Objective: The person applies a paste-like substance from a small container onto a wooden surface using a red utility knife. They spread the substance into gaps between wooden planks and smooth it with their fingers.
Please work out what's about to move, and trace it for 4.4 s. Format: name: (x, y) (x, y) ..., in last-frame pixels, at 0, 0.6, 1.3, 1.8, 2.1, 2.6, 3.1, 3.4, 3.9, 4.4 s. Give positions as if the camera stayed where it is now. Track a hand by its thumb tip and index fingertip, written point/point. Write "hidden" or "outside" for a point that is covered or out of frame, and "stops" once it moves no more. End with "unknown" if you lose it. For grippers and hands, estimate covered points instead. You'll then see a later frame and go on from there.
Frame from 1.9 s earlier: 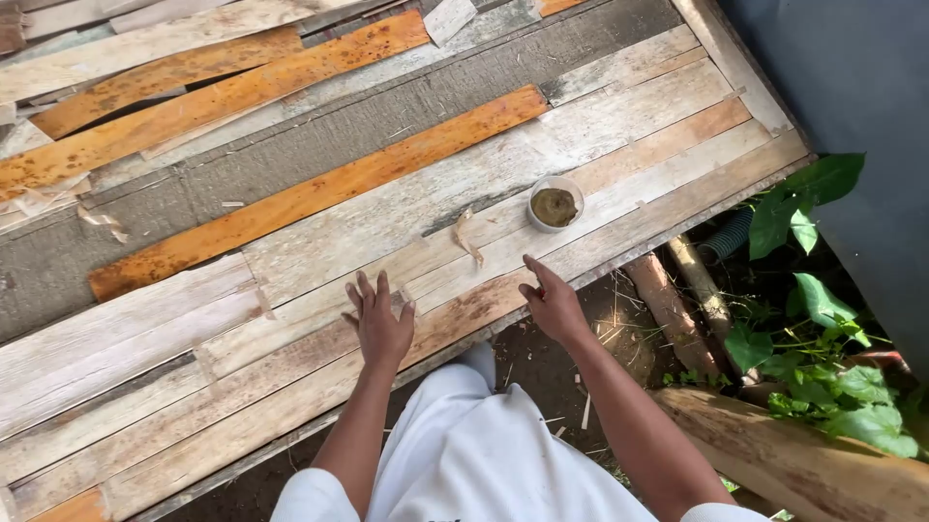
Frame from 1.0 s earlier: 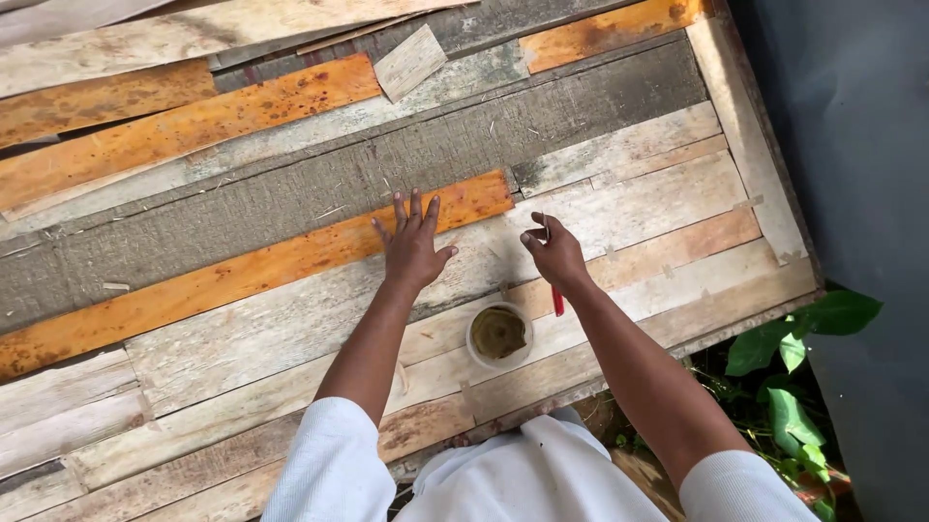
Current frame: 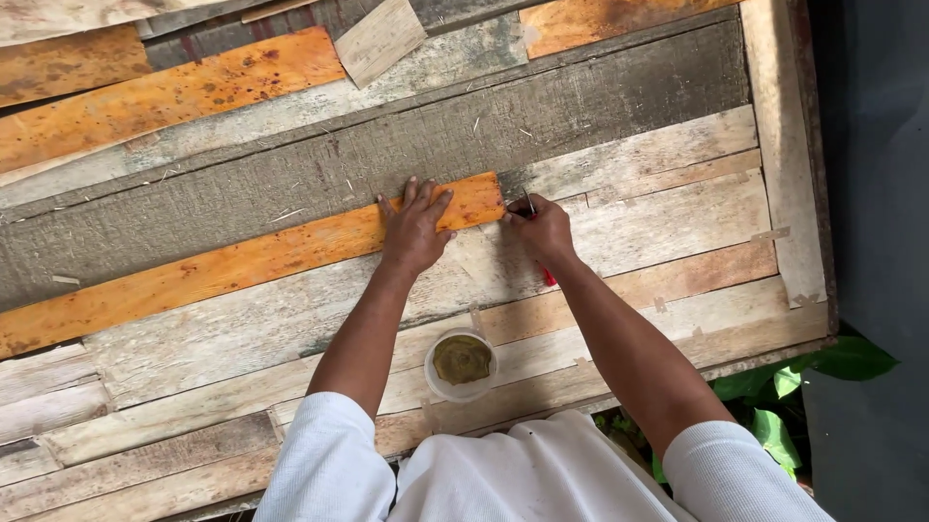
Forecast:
long orange veneer strip: (250, 261) (259, 261) (264, 261) (263, 260) (227, 270) (214, 275) (261, 261) (271, 258) (274, 258) (250, 264)
right hand: (504, 219)/(509, 211) (508, 217)/(512, 213) (515, 216)/(516, 211) (511, 213)/(518, 210) (503, 209)/(519, 205) (507, 208)/(527, 202) (506, 213)/(523, 211) stops

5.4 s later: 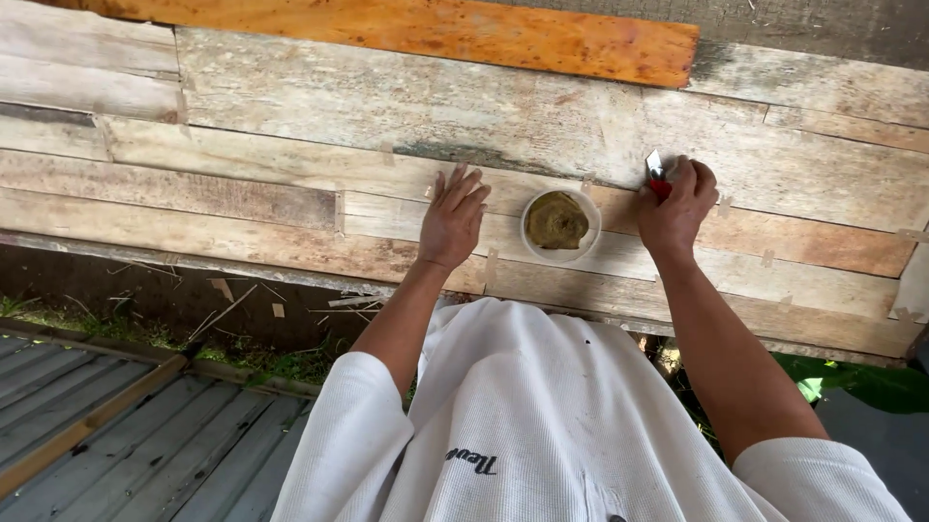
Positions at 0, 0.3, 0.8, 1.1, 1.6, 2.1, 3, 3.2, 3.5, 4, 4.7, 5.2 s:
red utility knife: (659, 183) (666, 205) stops
small tan strip of paper tape: (433, 190) (433, 190) (447, 168) (529, 189) (561, 218) (552, 205) (557, 199) (565, 206) (581, 207) (695, 144) (690, 127) (682, 115)
left hand: (488, 205)/(491, 190) (440, 197)/(416, 167) (451, 169)/(452, 161) (535, 194)/(534, 204) (562, 224)/(544, 167) (543, 200)/(551, 173) (535, 194)/(544, 179) (539, 189)/(546, 174) (543, 188)/(549, 168) (605, 138)/(597, 97) (684, 63)/(700, 21) (679, 68)/(696, 23)
right hand: (645, 193)/(682, 160) (609, 160)/(636, 128) (502, 190)/(514, 162) (530, 206)/(527, 207) (578, 224)/(584, 222) (563, 210)/(572, 205) (576, 213)/(577, 208) (585, 216)/(592, 210) (608, 210)/(611, 210) (708, 150)/(707, 152) (709, 122)/(702, 132) (703, 106)/(697, 120)

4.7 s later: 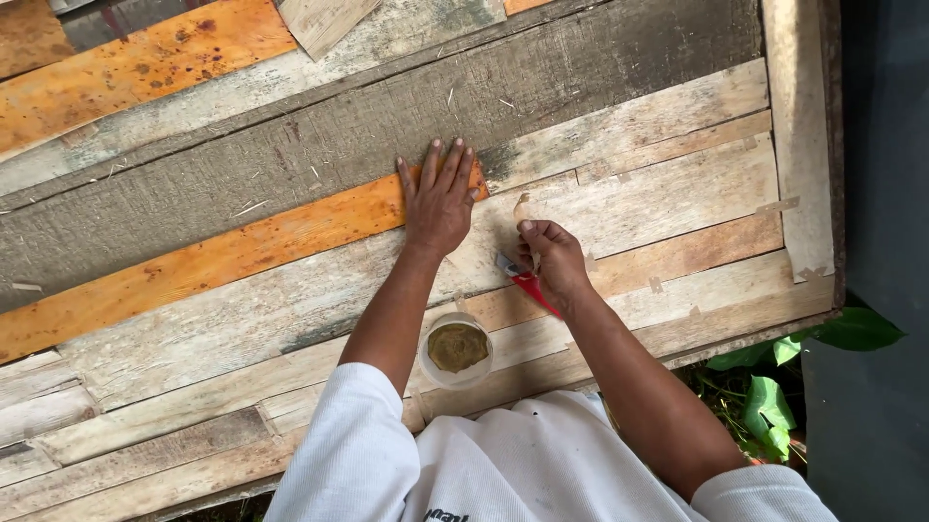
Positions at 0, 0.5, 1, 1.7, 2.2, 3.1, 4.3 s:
small tan strip of paper tape: (523, 215) (511, 204) (505, 206) (504, 205) (506, 204) (497, 164) (556, 132)
left hand: (477, 186)/(470, 148) (477, 187)/(469, 148) (476, 189)/(467, 151) (476, 189)/(472, 157) (478, 191)/(488, 160) (475, 191)/(488, 166) (499, 191)/(501, 148)
right hand: (523, 224)/(523, 232) (513, 210)/(516, 220) (517, 209)/(519, 221) (516, 209)/(517, 221) (514, 209)/(516, 221) (510, 168)/(524, 174) (575, 131)/(587, 132)

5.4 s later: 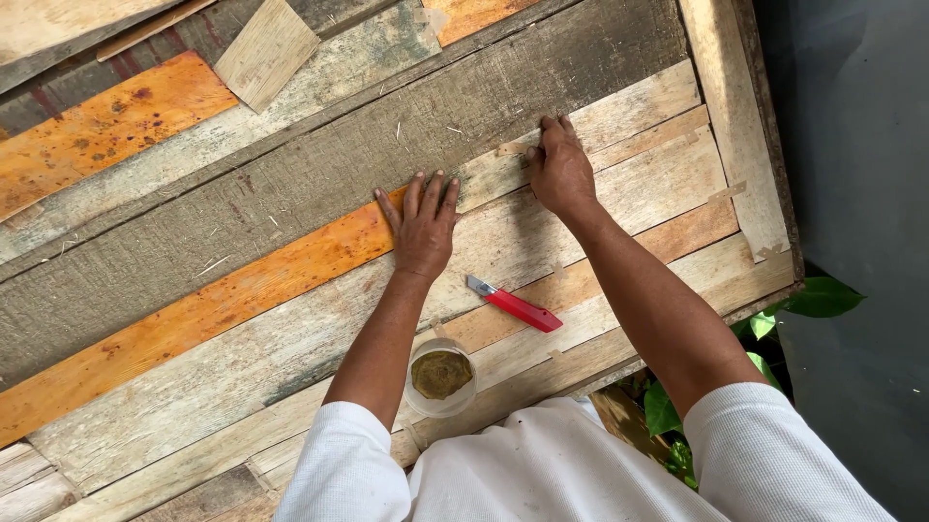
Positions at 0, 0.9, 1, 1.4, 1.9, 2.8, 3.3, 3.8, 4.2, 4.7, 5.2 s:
left hand: (455, 215)/(455, 181) (439, 215)/(440, 175) (439, 215)/(429, 178) (440, 216)/(428, 179) (447, 228)/(430, 184) (443, 223)/(430, 175) (442, 224)/(433, 177) (442, 219)/(433, 171) (457, 216)/(436, 171) (456, 213)/(435, 169) (436, 216)/(437, 175)

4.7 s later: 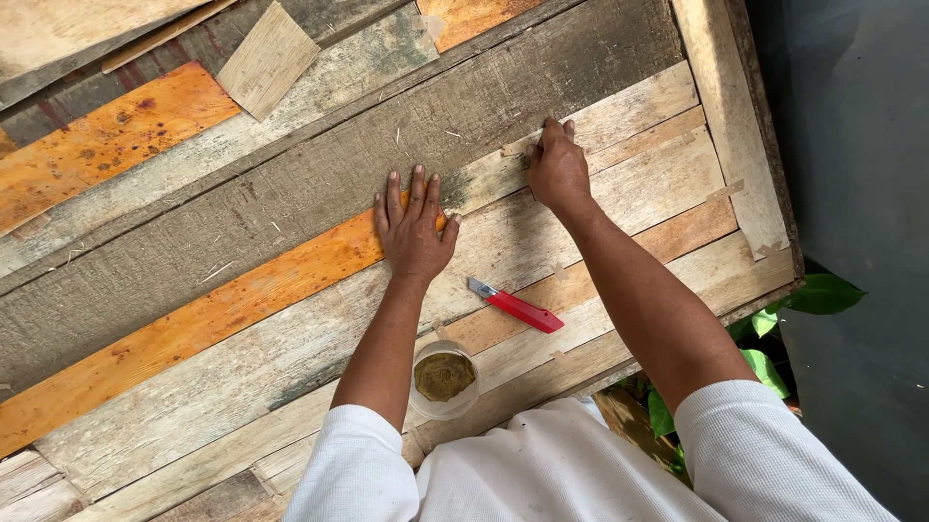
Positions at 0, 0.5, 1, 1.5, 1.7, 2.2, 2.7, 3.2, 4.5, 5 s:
small tan strip of paper tape: (518, 148) (526, 139) (479, 212) (448, 219) (445, 220) (445, 221) (443, 216) (443, 221) (450, 227) (451, 233)
left hand: (456, 217)/(435, 174) (437, 220)/(437, 179) (438, 219)/(427, 174) (416, 207)/(413, 168) (422, 207)/(413, 169) (434, 202)/(399, 161) (412, 200)/(394, 163) (427, 202)/(398, 163) (448, 207)/(409, 162) (456, 211)/(416, 162)
right hand: (531, 149)/(541, 148) (536, 146)/(543, 139) (477, 207)/(487, 217) (450, 229)/(457, 244) (447, 230)/(456, 246) (448, 232)/(458, 246) (450, 227)/(456, 241) (449, 233)/(455, 247) stops

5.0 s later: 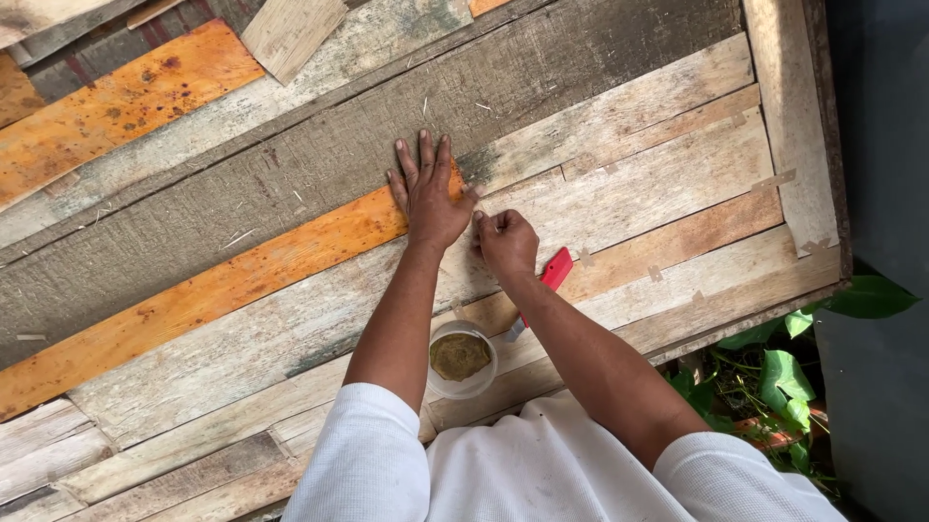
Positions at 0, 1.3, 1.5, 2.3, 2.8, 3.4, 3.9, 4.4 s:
small tan strip of paper tape: (478, 212) (501, 223) (517, 179) (493, 159) (496, 155) (519, 173) (558, 275) (525, 364)
left hand: (484, 189)/(445, 135) (489, 201)/(448, 138) (474, 184)/(441, 134) (458, 181)/(440, 131) (451, 183)/(432, 130) (459, 186)/(442, 134) (559, 300)/(554, 270) (519, 366)/(517, 359)
right hand: (471, 215)/(476, 231) (506, 225)/(505, 233) (490, 212)/(521, 188) (472, 190)/(497, 162) (466, 187)/(498, 157) (507, 183)/(517, 167) (563, 281)/(557, 273) (534, 375)/(529, 372)

